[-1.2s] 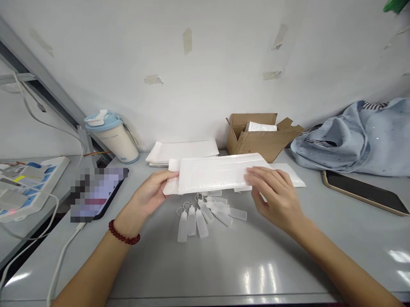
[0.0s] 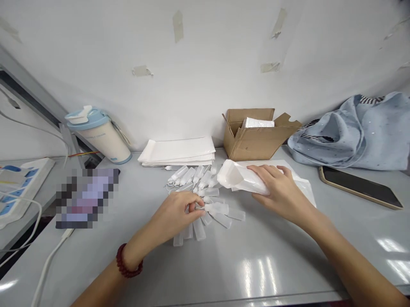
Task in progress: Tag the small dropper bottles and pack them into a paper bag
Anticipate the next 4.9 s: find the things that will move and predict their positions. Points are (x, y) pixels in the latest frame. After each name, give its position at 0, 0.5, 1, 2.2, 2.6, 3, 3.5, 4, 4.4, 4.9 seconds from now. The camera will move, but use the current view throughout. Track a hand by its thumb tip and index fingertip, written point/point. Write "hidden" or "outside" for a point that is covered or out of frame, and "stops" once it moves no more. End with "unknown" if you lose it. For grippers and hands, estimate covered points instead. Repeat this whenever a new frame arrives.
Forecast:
white paper bag: (263, 181) (267, 194) (266, 182) (259, 188) (260, 190) (257, 195) (255, 206) (271, 178) (266, 180) (261, 186)
small translucent dropper bottle: hidden hidden hidden (197, 169) (205, 179) (215, 197) hidden hidden hidden hidden
left hand: (205, 209)/(204, 211) (202, 194)/(197, 205) (199, 192)/(205, 188) (187, 176)/(186, 178) (193, 185)/(194, 187) (202, 197)/(205, 199) (210, 207)/(217, 202) (201, 190)/(205, 189) (211, 197)/(212, 189) (191, 185)/(192, 185)
right hand: (257, 189)/(247, 171) (251, 199)/(236, 180) (251, 186)/(246, 168) (248, 191)/(241, 174) (248, 194)/(240, 176) (247, 200)/(234, 181) (240, 211)/(226, 190) (259, 183)/(253, 164) (255, 186)/(248, 168) (252, 192)/(242, 173)

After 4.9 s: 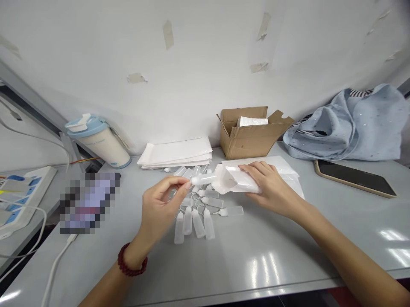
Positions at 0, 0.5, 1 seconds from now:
white paper bag: (256, 182) (252, 200) (246, 205)
left hand: (188, 184)/(189, 184) (208, 203)/(217, 205) (211, 206)/(217, 216)
right hand: (248, 188)/(238, 171) (238, 206)/(224, 187) (237, 209)/(222, 190)

